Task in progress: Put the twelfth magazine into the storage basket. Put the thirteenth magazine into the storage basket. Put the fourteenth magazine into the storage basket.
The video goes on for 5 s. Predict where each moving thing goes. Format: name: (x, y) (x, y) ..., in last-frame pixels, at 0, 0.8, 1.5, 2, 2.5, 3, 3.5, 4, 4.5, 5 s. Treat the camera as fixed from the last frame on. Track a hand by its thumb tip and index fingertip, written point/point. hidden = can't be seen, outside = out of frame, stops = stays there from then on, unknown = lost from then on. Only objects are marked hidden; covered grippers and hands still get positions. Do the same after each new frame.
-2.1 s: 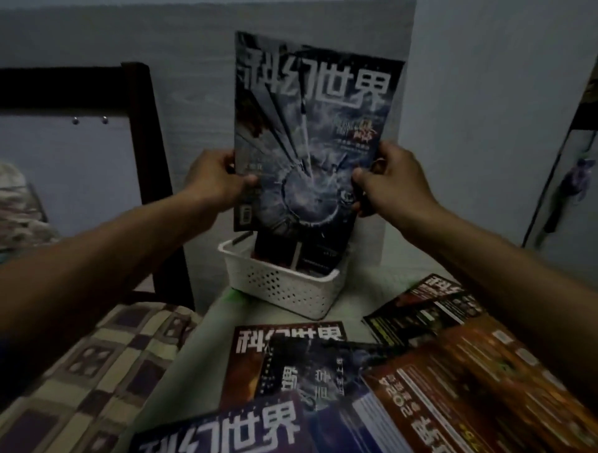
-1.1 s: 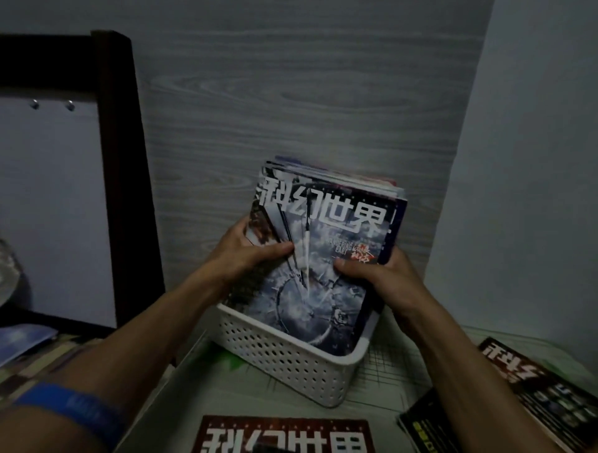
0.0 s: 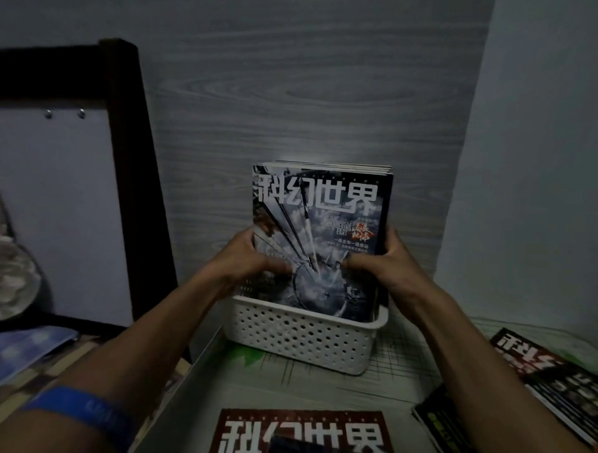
magazine with blue-gray clock cover: (318, 250) (318, 247) (329, 262) (329, 262) (329, 262) hidden hidden hidden hidden hidden
magazine with purple statue cover: outside outside outside hidden hidden (333, 171) (320, 251) (361, 312) stops
left hand: (290, 271)/(283, 247) (282, 265)/(282, 245) (295, 410)/(286, 351) outside outside/(138, 347) (235, 229)/(227, 206) (261, 267)/(248, 262) (338, 452)/(329, 432) outside outside
right hand: (335, 270)/(362, 224) (327, 267)/(364, 238) outside/(499, 438) unknown

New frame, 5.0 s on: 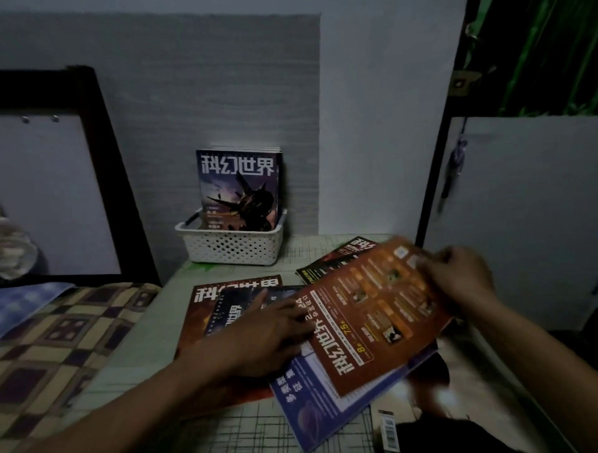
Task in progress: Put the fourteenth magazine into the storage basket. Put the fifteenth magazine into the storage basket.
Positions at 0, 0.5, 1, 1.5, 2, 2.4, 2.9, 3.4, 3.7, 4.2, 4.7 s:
magazine with white spiral cover and orange back: (374, 313) (279, 307) (239, 148) (227, 165) (241, 196) (239, 195) (239, 195) (239, 195) (239, 195) (239, 195) hidden
magazine with gray spaceship cover and blue back: (322, 402) (322, 402) (322, 402) (322, 402) (322, 402) (322, 402) (341, 362) (304, 236) (275, 255) (228, 142) (241, 196)
left hand: (305, 345)/(319, 324) (249, 303)/(265, 270) (193, 160)/(196, 149) (194, 184)/(196, 189) (211, 219)/(210, 216) (256, 276)/(256, 276) (300, 320)/(307, 296) (208, 175)/(235, 194) (220, 258)/(227, 258) (191, 169)/(196, 172) (211, 213)/(205, 223)
right hand: (414, 258)/(428, 269) (302, 325)/(308, 303) (292, 163)/(295, 158) (264, 166)/(265, 170) (272, 210)/(278, 210) (317, 290)/(314, 276) (383, 425)/(343, 351) (364, 221)/(353, 221) (317, 267)/(306, 254) (265, 159)/(266, 152) (269, 211)/(278, 202)

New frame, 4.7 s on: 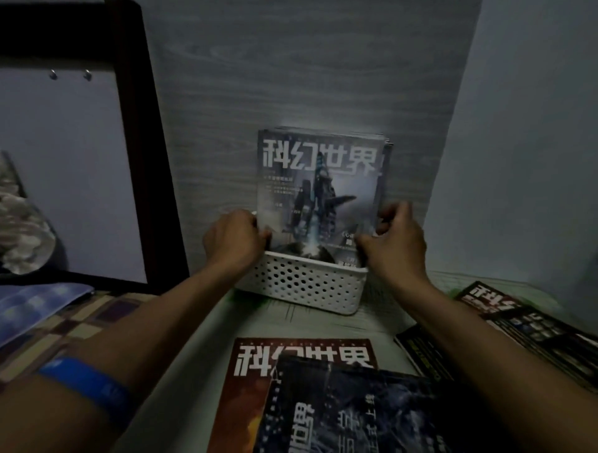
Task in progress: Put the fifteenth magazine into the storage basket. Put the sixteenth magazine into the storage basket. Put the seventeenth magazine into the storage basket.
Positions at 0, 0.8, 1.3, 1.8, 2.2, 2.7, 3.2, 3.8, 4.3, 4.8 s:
dark magazine with cat and woman cover: (360, 411) outside (348, 319) (314, 319) (322, 123) (319, 202) (320, 200) (320, 200) hidden hidden
magazine with golden dragon cover: (245, 397) (245, 397) (245, 397) (245, 397) (245, 397) (245, 397) (245, 397) (317, 449) (310, 143) (314, 167)
left hand: (269, 222)/(260, 236) (357, 449)/(346, 370) (306, 338)/(322, 304) (223, 367)/(245, 337) (233, 198)/(228, 180) (258, 234)/(253, 228) (251, 424)/(244, 404) (233, 378)/(254, 338) (246, 110)/(243, 79) (258, 149)/(256, 132)
right hand: (359, 230)/(376, 218) (420, 434)/(454, 410) outside/(490, 278) (407, 384)/(387, 349) (394, 171)/(401, 171) (369, 239)/(376, 237) (393, 404)/(411, 411) (424, 416)/(404, 409) (376, 121)/(365, 109) (375, 152)/(368, 144)

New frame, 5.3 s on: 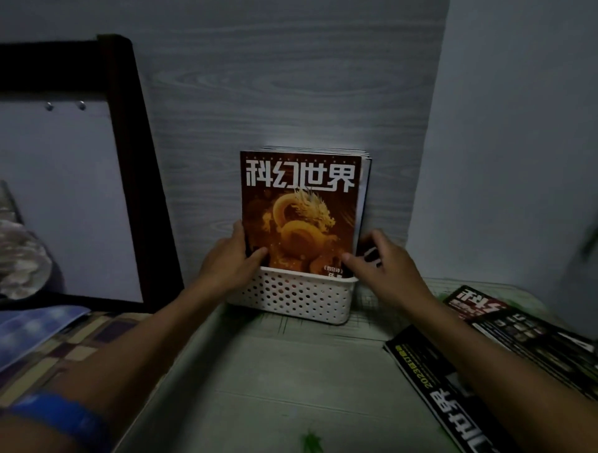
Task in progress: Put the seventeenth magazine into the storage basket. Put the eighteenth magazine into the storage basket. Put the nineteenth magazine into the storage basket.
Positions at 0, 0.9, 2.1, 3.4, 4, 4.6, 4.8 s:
magazine with beige cover and black sphere: outside outside outside (266, 199) (297, 224) (304, 227) (304, 227)
magazine with gray robot cover and black back: (500, 369) (500, 369) (500, 369) (500, 369) (500, 369) (493, 374) (483, 413)
left hand: (265, 245)/(250, 220) (277, 250)/(248, 232) outside (225, 227)/(226, 223) (253, 239)/(256, 238) (367, 426)/(351, 359) outside/(350, 368)
right hand: (342, 252)/(355, 249) (362, 327)/(371, 293) outside (324, 202)/(326, 205) (345, 260)/(354, 253) (452, 398)/(454, 336) outside/(478, 418)

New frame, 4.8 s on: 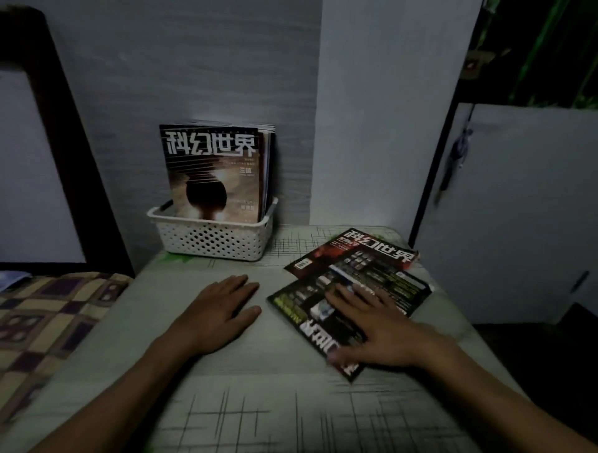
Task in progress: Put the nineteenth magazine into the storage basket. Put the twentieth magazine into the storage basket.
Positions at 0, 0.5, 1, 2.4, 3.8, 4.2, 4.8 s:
magazine with gray robot cover and black back: (350, 304) (339, 323) (363, 317) (209, 173) (194, 179) stops
magazine with red and black warrior cover: (346, 252) (346, 252) (346, 252) (346, 252) (336, 297) (315, 255) (221, 140)
stack of magazines: (238, 127) (238, 127) (238, 127) (238, 127) (238, 127) (238, 127) (255, 133)
left hand: (258, 308)/(257, 279) (261, 331)/(260, 318) (324, 337)/(336, 317) (179, 192)/(174, 182) (298, 292)/(291, 285) (257, 277)/(256, 246) (154, 121)/(139, 102)
right hand: (329, 357)/(326, 290) outside/(312, 369) (425, 359)/(410, 330) (241, 185)/(243, 172) (332, 357)/(333, 321) (340, 268)/(335, 252) (237, 135)/(230, 121)

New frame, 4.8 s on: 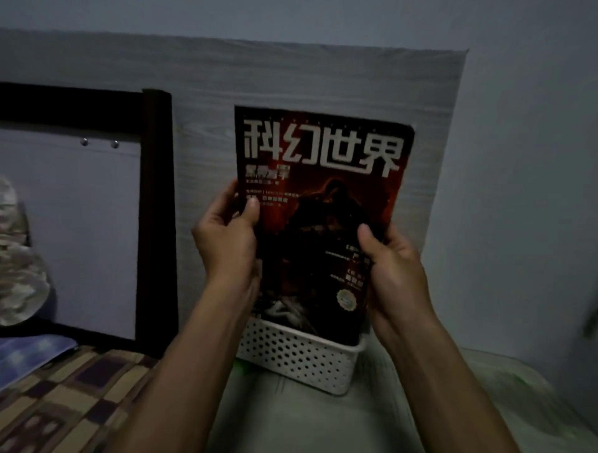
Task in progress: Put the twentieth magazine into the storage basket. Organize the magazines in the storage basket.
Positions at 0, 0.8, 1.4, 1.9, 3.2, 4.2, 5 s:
magazine with gray robot cover and black back: (285, 311) (363, 245) hidden hidden hidden hidden hidden
magazine with red and black warrior cover: (318, 224) (301, 276) (308, 266) (313, 281) (319, 281) stops
stack of magazines: (377, 227) (377, 229) (371, 200) (326, 208) (326, 209) (285, 205) (326, 210)
magazine with orange-red cover: hidden hidden (352, 191) (338, 194) (338, 194) hidden (352, 205)
left hand: (255, 203)/(243, 180) (286, 271)/(277, 238) (293, 268)/(280, 235) (292, 286)/(285, 246) (303, 245)/(292, 230) (303, 268)/(290, 240) (293, 310)/(289, 270)
right hand: (357, 230)/(349, 211) (333, 287)/(354, 243) (325, 278)/(349, 234) (335, 309)/(360, 241) (376, 196)/(420, 158) (289, 200)/(295, 201) (327, 313)/(343, 280)

